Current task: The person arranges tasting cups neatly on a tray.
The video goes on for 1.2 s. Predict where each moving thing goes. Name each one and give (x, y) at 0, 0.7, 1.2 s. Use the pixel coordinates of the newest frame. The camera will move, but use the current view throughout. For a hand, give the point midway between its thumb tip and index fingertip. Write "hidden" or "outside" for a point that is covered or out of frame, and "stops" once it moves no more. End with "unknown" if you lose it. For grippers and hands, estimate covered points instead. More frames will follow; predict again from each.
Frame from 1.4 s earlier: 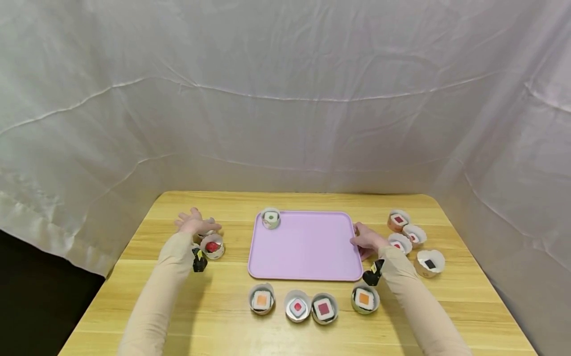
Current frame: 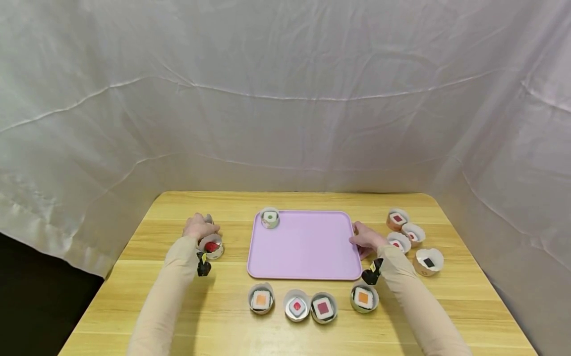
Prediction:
pink tasting cup with green-centered sushi: (206, 222) (210, 212) (220, 206)
left hand: (215, 227) (217, 211) (225, 206)

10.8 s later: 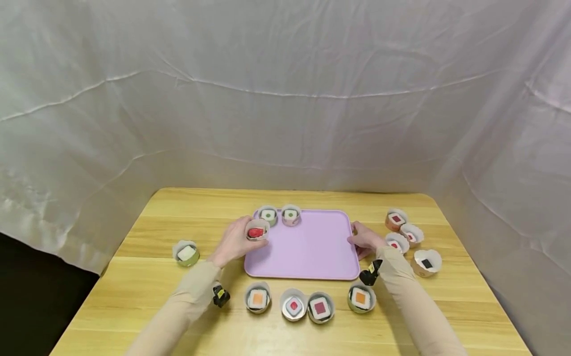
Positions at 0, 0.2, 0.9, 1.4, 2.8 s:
tasting cup with red-topped sushi: (257, 231) (266, 232) (287, 233) (299, 230) (317, 212)
left hand: (264, 232) (275, 233) (295, 234) (304, 230) (320, 213)

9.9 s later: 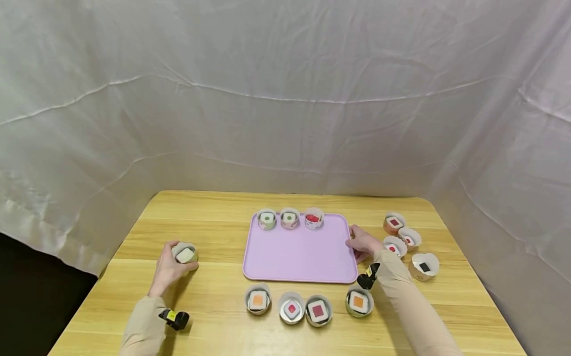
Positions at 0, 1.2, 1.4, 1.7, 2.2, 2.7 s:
green tasting cup with pale-topped sushi: (186, 255) (190, 251) (194, 249) (206, 247) (227, 243) (254, 241)
left hand: (188, 253) (194, 253) (199, 251) (210, 248) (232, 244) (258, 242)

